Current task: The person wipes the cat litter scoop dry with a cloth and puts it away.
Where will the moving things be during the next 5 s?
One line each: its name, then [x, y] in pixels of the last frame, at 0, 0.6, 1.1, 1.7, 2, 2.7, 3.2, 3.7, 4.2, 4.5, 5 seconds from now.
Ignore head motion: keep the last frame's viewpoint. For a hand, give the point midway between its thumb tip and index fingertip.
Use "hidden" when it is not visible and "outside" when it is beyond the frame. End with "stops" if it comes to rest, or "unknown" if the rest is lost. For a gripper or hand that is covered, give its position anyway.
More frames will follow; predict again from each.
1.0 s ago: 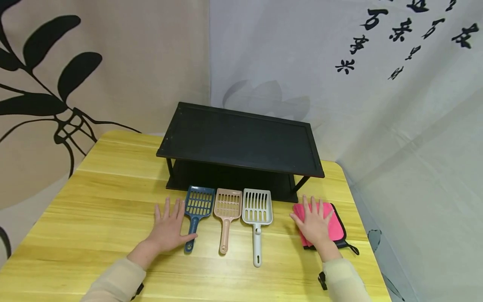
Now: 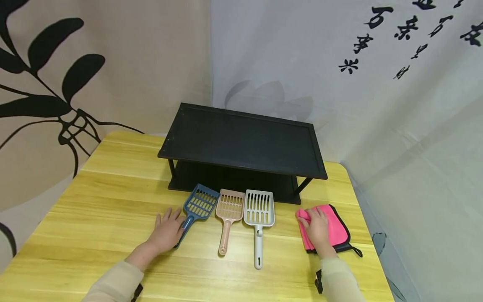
blue litter scoop: [197, 209] [196, 207] [200, 207] [216, 205] [222, 205] [243, 211] [238, 218] [240, 216] [246, 215] stops
pink cloth with black trim: [327, 227] [327, 228] [325, 226] [320, 221] [314, 220] [275, 214] [263, 219] [264, 218] [276, 218] [265, 214] [265, 217]
left hand: [180, 225] [177, 219] [178, 217] [192, 212] [199, 211] [221, 214] [225, 220] [226, 218] [224, 213] [224, 216] [226, 213]
right hand: [296, 215] [314, 212] [325, 211] [324, 204] [317, 204] [272, 197] [242, 204] [243, 211] [273, 197] [261, 196] [259, 200]

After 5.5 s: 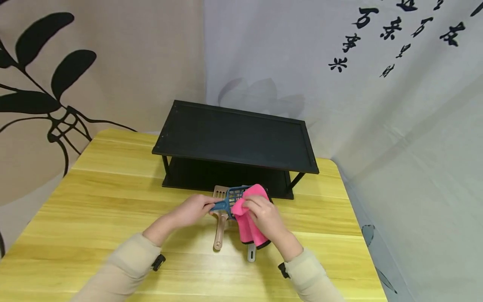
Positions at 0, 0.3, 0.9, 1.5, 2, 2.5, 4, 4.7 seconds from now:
blue litter scoop: [232, 202] [234, 202] [233, 198] [232, 201] [233, 205] [238, 201] [239, 218] [241, 225]
pink cloth with black trim: [251, 216] [260, 215] [275, 209] [258, 209] [258, 213] [264, 209] [260, 209] [269, 217]
left hand: [215, 203] [218, 203] [210, 206] [217, 206] [216, 208] [214, 210] [216, 213] [214, 218]
right hand: [242, 206] [238, 210] [269, 197] [242, 202] [252, 203] [269, 195] [249, 203] [262, 201]

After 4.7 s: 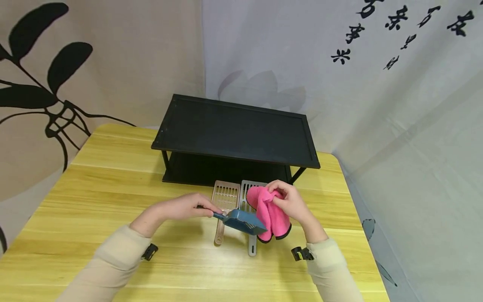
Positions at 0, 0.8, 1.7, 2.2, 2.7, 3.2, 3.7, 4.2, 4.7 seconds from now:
blue litter scoop: [241, 221] [244, 221] [229, 181] [221, 158] [207, 138] [197, 136] [196, 135] [195, 134] [196, 129]
pink cloth with black trim: [270, 212] [258, 212] [285, 208] [296, 209] stops
white litter scoop: [249, 206] [237, 236] [253, 209] stops
left hand: [214, 214] [217, 211] [201, 182] [192, 166] [186, 153] [182, 147] [181, 156] [182, 162] [187, 161]
right hand: [262, 196] [249, 203] [284, 187] [297, 187] [301, 188] stops

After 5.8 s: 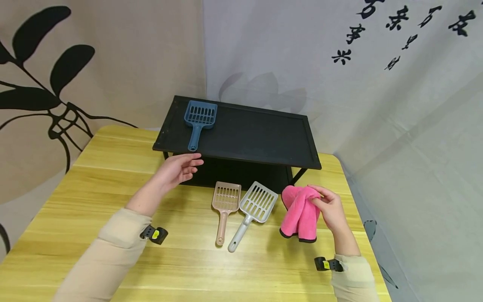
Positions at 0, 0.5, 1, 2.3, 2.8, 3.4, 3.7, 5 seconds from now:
pale pink litter scoop: [225, 206] [225, 206] [225, 206] [219, 198] [221, 195] [231, 195] [236, 195] [238, 194]
pink cloth with black trim: [300, 212] [298, 213] [295, 211] [293, 210] [290, 209] [282, 206] [273, 205] [262, 212]
left hand: [193, 156] [201, 188] [211, 218] [199, 204] [199, 200] [206, 198] [211, 195] [219, 195]
right hand: [305, 191] [304, 192] [302, 191] [302, 190] [298, 190] [287, 188] [278, 187] [240, 204]

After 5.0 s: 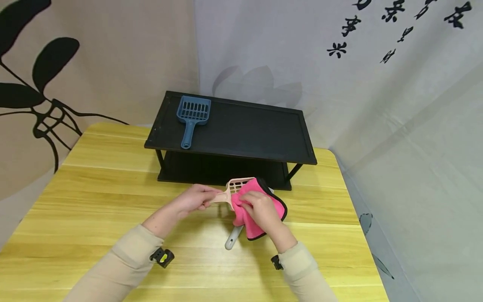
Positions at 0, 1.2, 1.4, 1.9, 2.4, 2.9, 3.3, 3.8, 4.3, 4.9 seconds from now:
pale pink litter scoop: [233, 192] [235, 208] [235, 208] [240, 202] [239, 206] [245, 215] [244, 215] [241, 210] [233, 200] [239, 185]
pink cloth with black trim: [258, 209] [256, 198] [252, 200] [264, 201] [276, 192] [253, 198] [256, 200] [263, 203] [271, 204] [286, 206]
left hand: [214, 193] [217, 199] [218, 200] [215, 198] [214, 203] [218, 210] [216, 208] [212, 204] [204, 196] [209, 186]
right hand: [236, 202] [237, 190] [239, 191] [255, 186] [279, 176] [253, 187] [254, 190] [262, 188] [273, 185] [293, 185]

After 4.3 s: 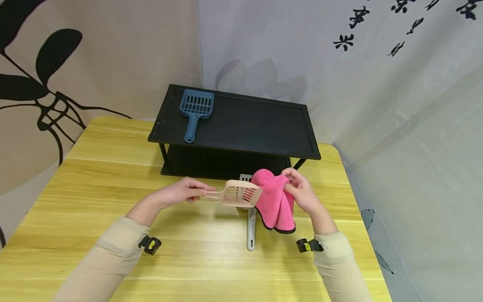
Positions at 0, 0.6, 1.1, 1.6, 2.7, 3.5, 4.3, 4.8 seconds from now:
pale pink litter scoop: [236, 195] [243, 180] [246, 157] [238, 137] [235, 133] [234, 122] [234, 117] [234, 117]
pink cloth with black trim: [275, 200] [290, 201] [299, 201] hidden [299, 200] stops
left hand: [207, 191] [212, 181] [217, 162] [218, 146] [228, 165] [231, 157] [230, 151] [234, 187]
right hand: [276, 181] [297, 180] [309, 181] unknown

